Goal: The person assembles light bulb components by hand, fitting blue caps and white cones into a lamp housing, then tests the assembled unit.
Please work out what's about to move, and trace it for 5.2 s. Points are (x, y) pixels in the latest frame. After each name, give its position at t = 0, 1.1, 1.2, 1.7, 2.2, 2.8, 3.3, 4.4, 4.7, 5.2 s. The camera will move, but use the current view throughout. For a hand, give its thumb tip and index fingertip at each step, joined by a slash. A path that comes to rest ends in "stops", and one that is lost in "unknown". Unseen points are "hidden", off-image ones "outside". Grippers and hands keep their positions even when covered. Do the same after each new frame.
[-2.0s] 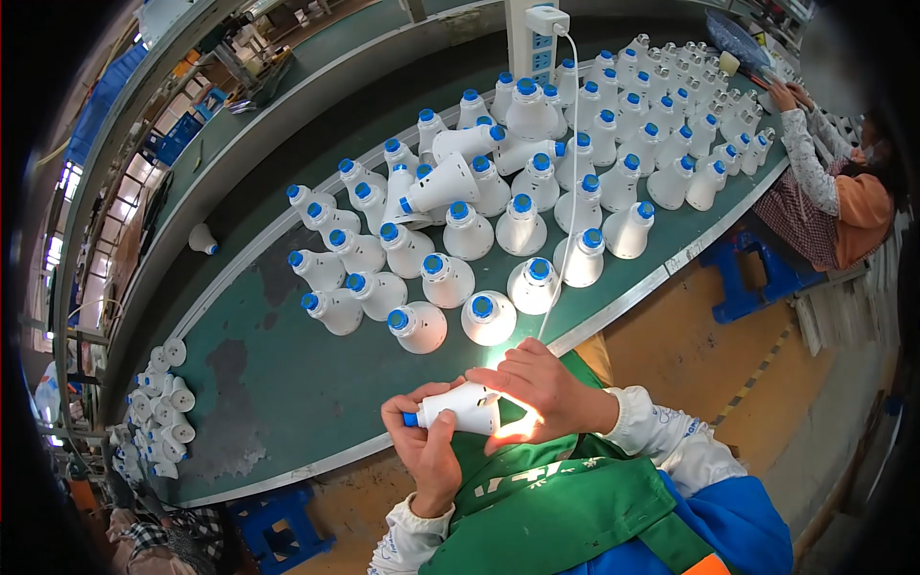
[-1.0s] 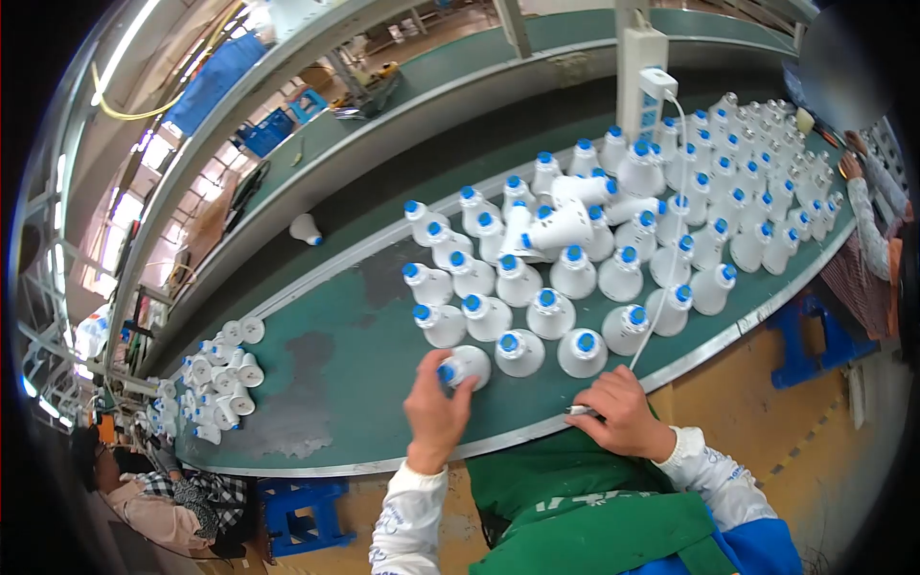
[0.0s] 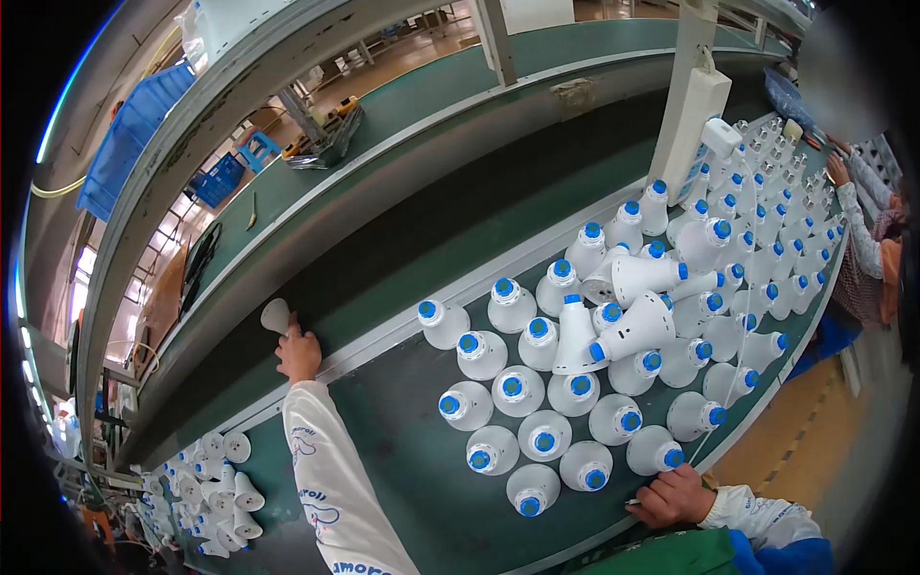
white bulb with blue cap: (277, 316) (631, 524) (638, 513) (653, 511) (650, 510) (649, 511) (654, 512) (639, 504) stops
white charging cable: (746, 338) (746, 367) (743, 362) (729, 358) (732, 353) (732, 355) (741, 352) (728, 345) stops
left hand: (307, 340)/(291, 314) (615, 529)/(600, 513) (621, 517)/(606, 502) (631, 509)/(619, 494) (631, 511)/(620, 494) (634, 510)/(624, 492) (629, 522)/(632, 493) (626, 507)/(620, 495) stops
right hand: (632, 502)/(647, 497) (666, 521)/(662, 521) (665, 516)/(667, 515) (652, 510)/(663, 508) (650, 512)/(658, 511) (651, 508)/(651, 514) (655, 512)/(666, 502) (674, 492)/(687, 490) stops

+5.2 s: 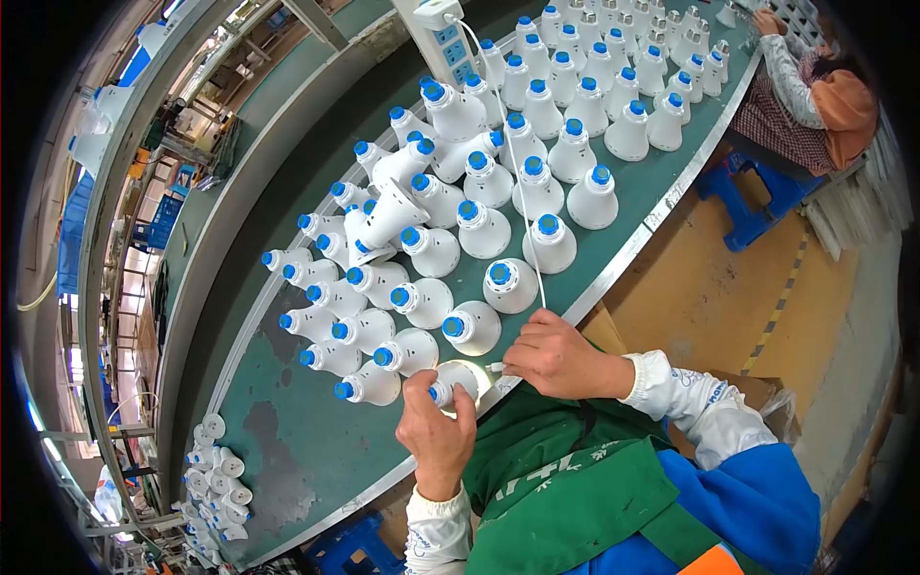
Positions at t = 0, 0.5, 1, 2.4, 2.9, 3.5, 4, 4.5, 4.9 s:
white bulb with blue cap: (454, 384) (453, 384) (415, 425) (279, 327) stops
white bulb with blue cap: hidden hidden hidden hidden hidden (412, 431) (437, 404) (443, 401) (441, 396)
left hand: (454, 386)/(430, 372) (454, 386)/(430, 372) (410, 431)/(380, 417) unknown

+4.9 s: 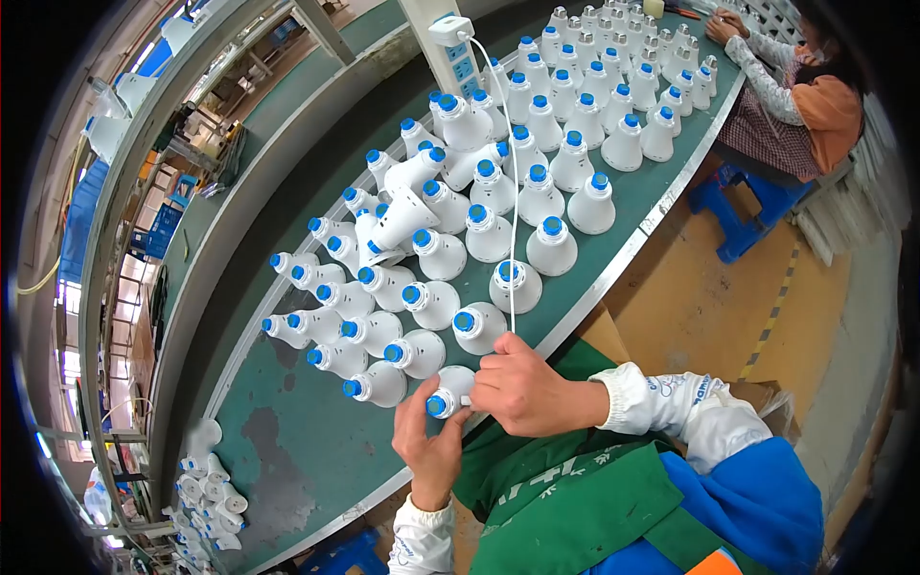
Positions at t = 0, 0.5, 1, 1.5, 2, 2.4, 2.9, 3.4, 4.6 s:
white bulb with blue cap: (450, 392) (447, 390) (450, 390) (454, 391) (455, 391) (454, 391) (453, 391) (303, 410) (302, 370)
white charging cable: (515, 208) (519, 203) (519, 204) (534, 204) (536, 204) (534, 202) (534, 203) (522, 198) (498, 203)
left hand: (465, 408)/(434, 380) (456, 406)/(426, 374) (454, 405)/(437, 378) (456, 401)/(433, 379) (456, 399)/(433, 379) (455, 399)/(434, 380) (456, 400)/(434, 380) (302, 412)/(277, 404) (255, 479)/(240, 487)
right hand: (486, 404)/(495, 406) (471, 400)/(474, 387) (474, 398)/(487, 391) (507, 383)/(523, 384) (507, 384)/(527, 382) (509, 387)/(521, 380) (510, 386)/(527, 381) (496, 387)/(502, 381) (487, 371)/(484, 365)

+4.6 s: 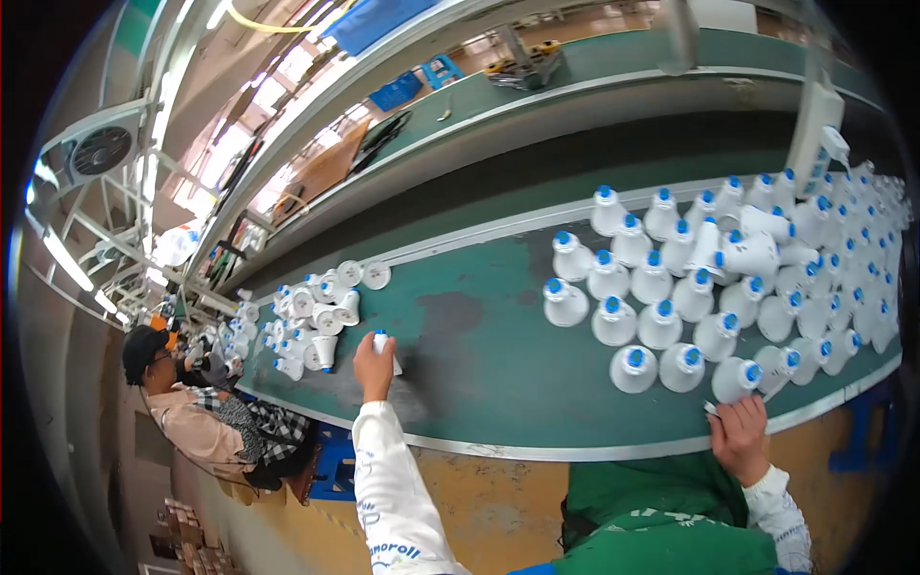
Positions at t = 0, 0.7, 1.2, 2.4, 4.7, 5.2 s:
white bulb with blue cap: (384, 351) (682, 418) (687, 416) (690, 416) hidden hidden
left hand: (393, 348)/(368, 342) (676, 434)/(692, 401) (679, 435)/(699, 407) (684, 437)/(701, 418) unknown
right hand: (717, 419)/(722, 413) (737, 438)/(746, 436) (724, 440)/(736, 444) (725, 426)/(727, 433) unknown

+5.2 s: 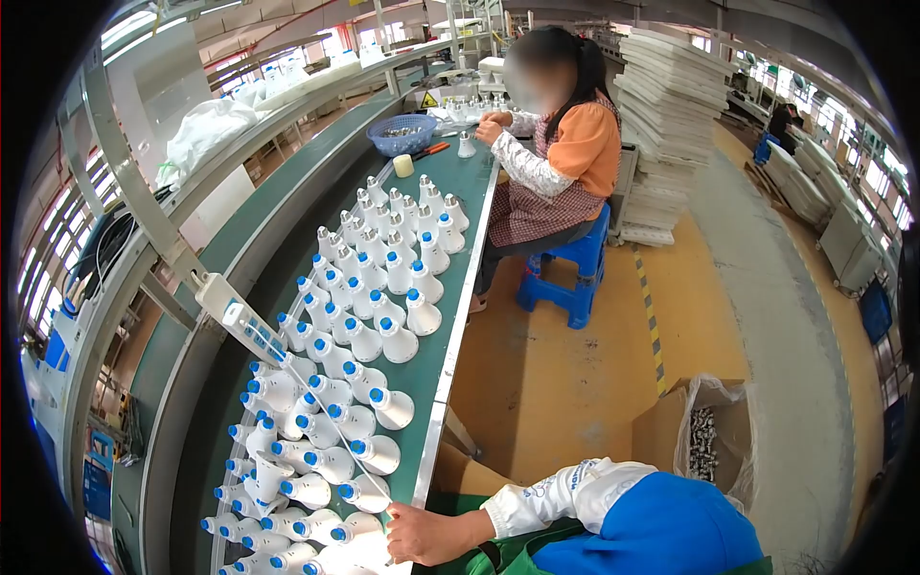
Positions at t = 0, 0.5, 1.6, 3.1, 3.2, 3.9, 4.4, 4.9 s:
white bulb with blue cap: hidden (360, 572) outside outside stops
white charging cable: hidden (330, 419) (312, 420) (305, 420) (305, 420) (311, 427) (317, 429) (317, 432)

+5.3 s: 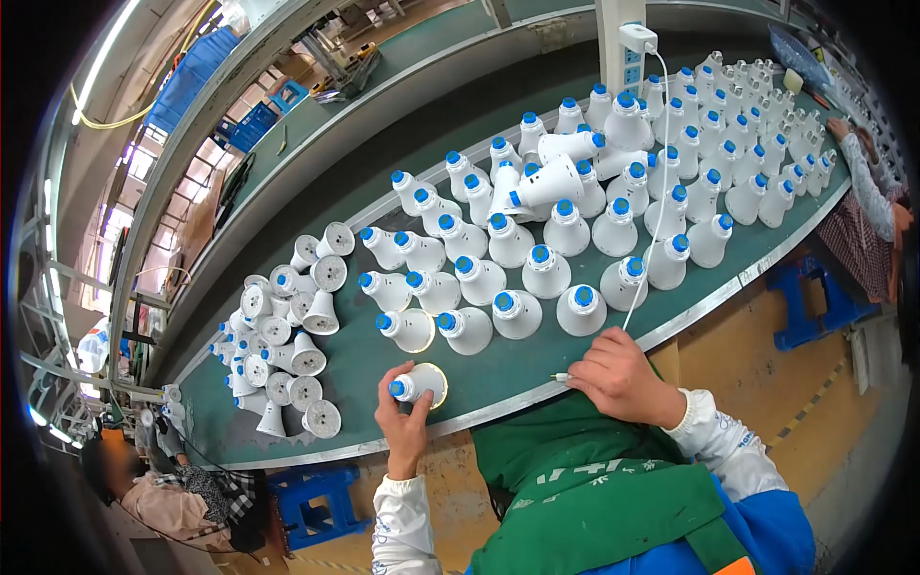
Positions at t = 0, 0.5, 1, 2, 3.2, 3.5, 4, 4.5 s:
white bulb with blue cap: (420, 385) (421, 387) (422, 385) (422, 385) (423, 386) (422, 386) (529, 368) (542, 366)
left hand: (429, 393)/(404, 366) (426, 396)/(402, 365) (430, 400)/(403, 365) (424, 398)/(407, 366) (428, 399)/(408, 366) (431, 401)/(407, 367) (533, 383)/(495, 361) (539, 386)/(506, 358)

